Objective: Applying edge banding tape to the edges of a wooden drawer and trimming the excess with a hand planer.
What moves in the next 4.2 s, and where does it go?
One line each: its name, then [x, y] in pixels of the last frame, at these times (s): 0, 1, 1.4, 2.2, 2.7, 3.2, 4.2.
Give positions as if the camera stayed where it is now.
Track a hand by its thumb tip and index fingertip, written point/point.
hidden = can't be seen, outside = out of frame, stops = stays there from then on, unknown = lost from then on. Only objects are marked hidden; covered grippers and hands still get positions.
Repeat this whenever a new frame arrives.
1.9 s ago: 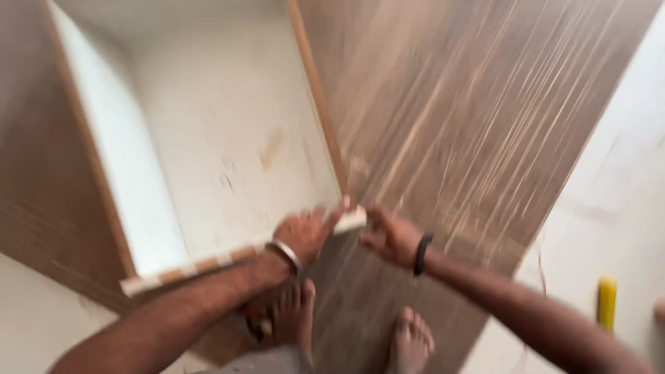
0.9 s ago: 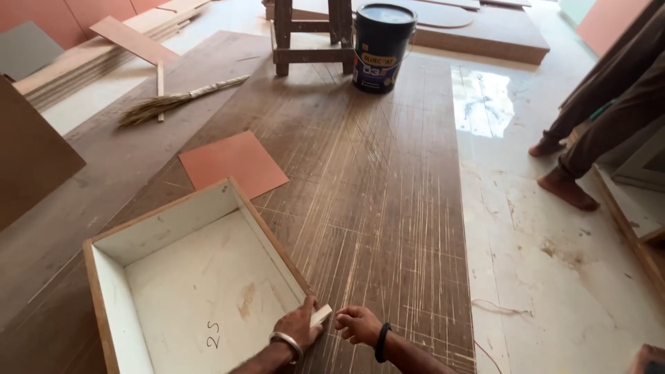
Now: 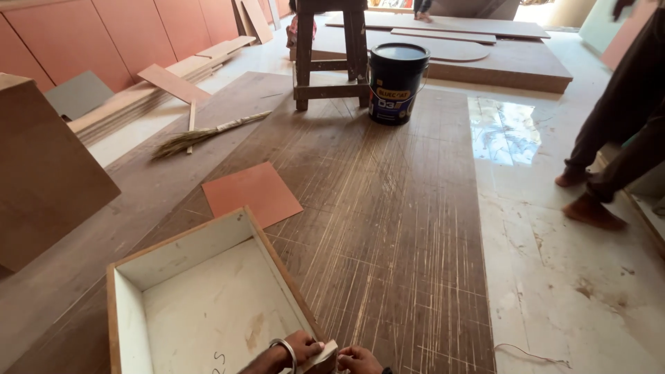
strip of white masking tape: [328, 348] [328, 348] [328, 348] [328, 348] [328, 348] [328, 348] [307, 343]
left hand: [324, 345]/[314, 354] [331, 340]/[312, 360] [318, 348]/[311, 366] outside [322, 352]/[319, 358] [317, 355]/[320, 351] [304, 363]/outside
right hand: [340, 354]/[339, 353] [344, 354]/[344, 362] outside outside outside outside outside

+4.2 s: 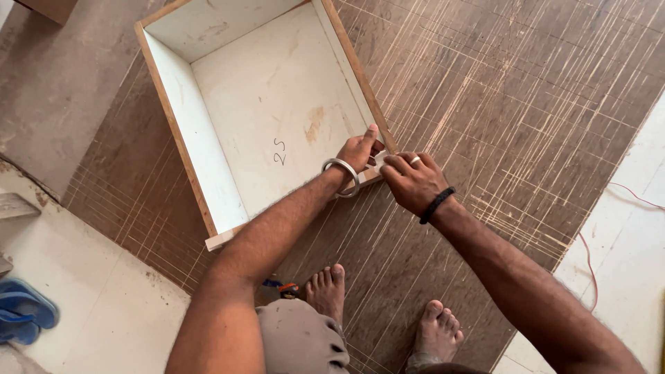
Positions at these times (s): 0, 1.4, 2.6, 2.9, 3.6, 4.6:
strip of white masking tape: [382, 159] [470, 192] [442, 216] [438, 213] [436, 199] [438, 196]
crumpled bunch of masking tape pieces: hidden [389, 162] [371, 140] hidden hidden hidden
left hand: [373, 124]/[382, 151] [388, 155]/[385, 157] [383, 140]/[374, 142] [345, 163]/[363, 161] [363, 160]/[364, 159] [359, 165]/[362, 162]
right hand: [389, 174]/[386, 169] [482, 177]/[486, 177] [438, 178]/[438, 198] [435, 184]/[433, 192] [438, 182]/[435, 189] [442, 183]/[441, 189]

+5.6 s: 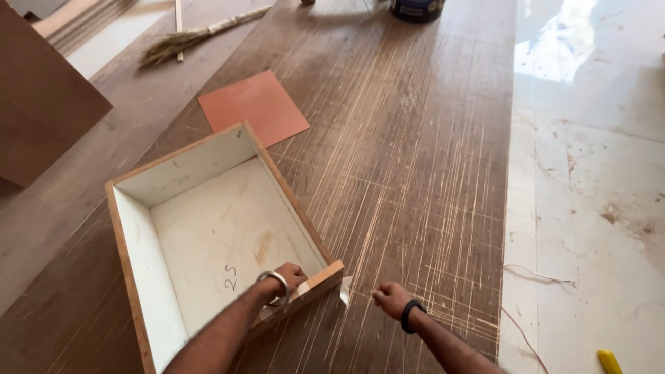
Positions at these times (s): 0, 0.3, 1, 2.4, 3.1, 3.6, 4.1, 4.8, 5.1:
crumpled bunch of masking tape pieces: hidden hidden [303, 273] hidden hidden hidden [315, 290] [311, 291] [309, 292]
left hand: [304, 279]/[305, 281] [306, 279]/[307, 279] [304, 261]/[300, 266] [313, 288]/[307, 274] [310, 291]/[294, 285] [299, 293]/[291, 289] [332, 268]/[331, 263] [326, 273]/[318, 272] [322, 280]/[314, 269]
right hand: [374, 290]/[376, 299] [376, 288]/[376, 296] [377, 285]/[377, 295] [372, 301]/[374, 308] [376, 304]/[377, 310] [376, 300]/[377, 308] stops

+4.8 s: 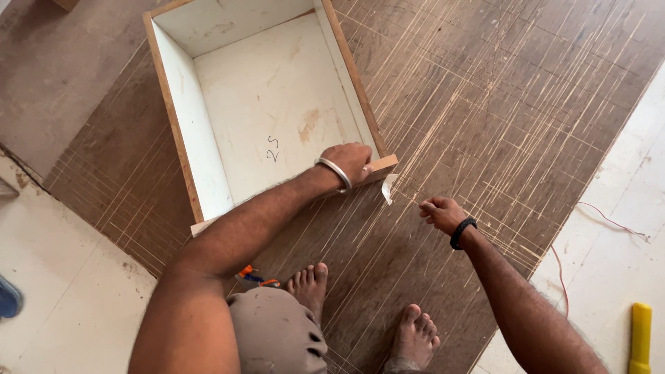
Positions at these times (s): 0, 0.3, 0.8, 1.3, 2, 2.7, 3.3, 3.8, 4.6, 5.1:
crumpled bunch of masking tape pieces: [351, 185] [349, 185] [345, 185] [345, 176] [347, 174] [342, 190] hidden hidden hidden [325, 169]
left hand: [372, 170]/[362, 166] [366, 176]/[358, 161] [368, 167]/[367, 165] [370, 162]/[366, 166] [368, 159]/[365, 163] [365, 165]/[373, 161] [340, 174]/[316, 180] [324, 180]/[326, 180] [327, 175]/[328, 176] [320, 171]/[327, 168]

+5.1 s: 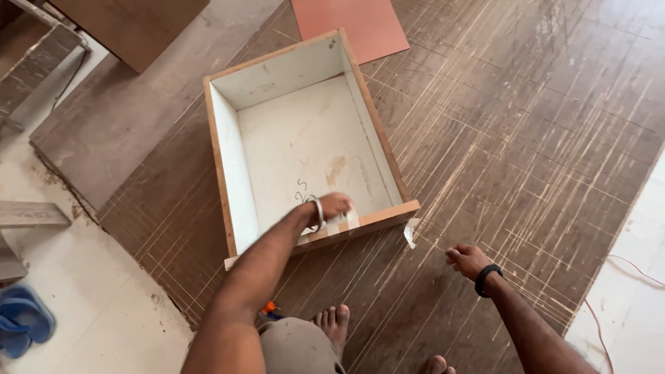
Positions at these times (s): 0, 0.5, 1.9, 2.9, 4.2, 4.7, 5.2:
crumpled bunch of masking tape pieces: [351, 217] hidden [319, 285] [249, 280] [299, 350] [285, 331] [287, 328]
left hand: [347, 219]/[353, 217] [356, 243]/[355, 245] [303, 306]/[291, 296] [246, 284]/[248, 279] [280, 326]/[287, 324] [267, 315]/[266, 308] [268, 314]/[270, 313]
right hand: [450, 248]/[449, 254] [447, 248]/[446, 254] [353, 279]/[356, 279] [331, 307]/[333, 307] [308, 270]/[314, 271] stops

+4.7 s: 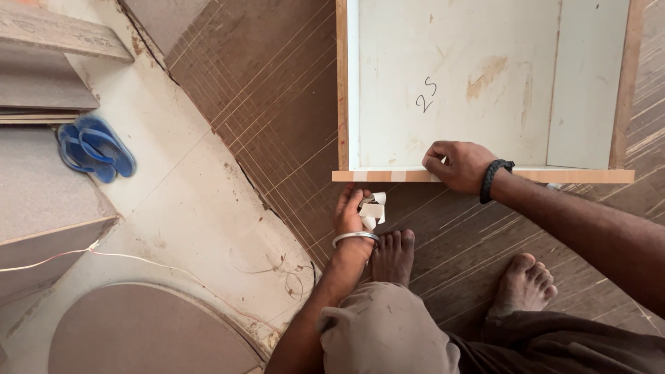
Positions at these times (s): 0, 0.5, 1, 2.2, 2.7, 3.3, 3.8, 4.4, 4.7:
crumpled bunch of masking tape pieces: [372, 210] [376, 209] [399, 200] [399, 182] [391, 189] [379, 198] [383, 195] [385, 164] [386, 156]
left hand: [358, 189]/[357, 181] [359, 189]/[360, 188] [380, 167]/[387, 175] [391, 155]/[395, 158] [397, 167]/[394, 131] [396, 170]/[388, 142] [395, 165]/[391, 153] [381, 120]/[377, 122] [370, 109]/[368, 108]
right hand: [426, 162]/[432, 161] [425, 163]/[431, 162] [450, 151]/[452, 144] [475, 143]/[479, 143] [476, 143]/[479, 147] [471, 142]/[478, 145] [469, 141]/[476, 145] [466, 147]/[466, 140] [459, 149]/[463, 152]

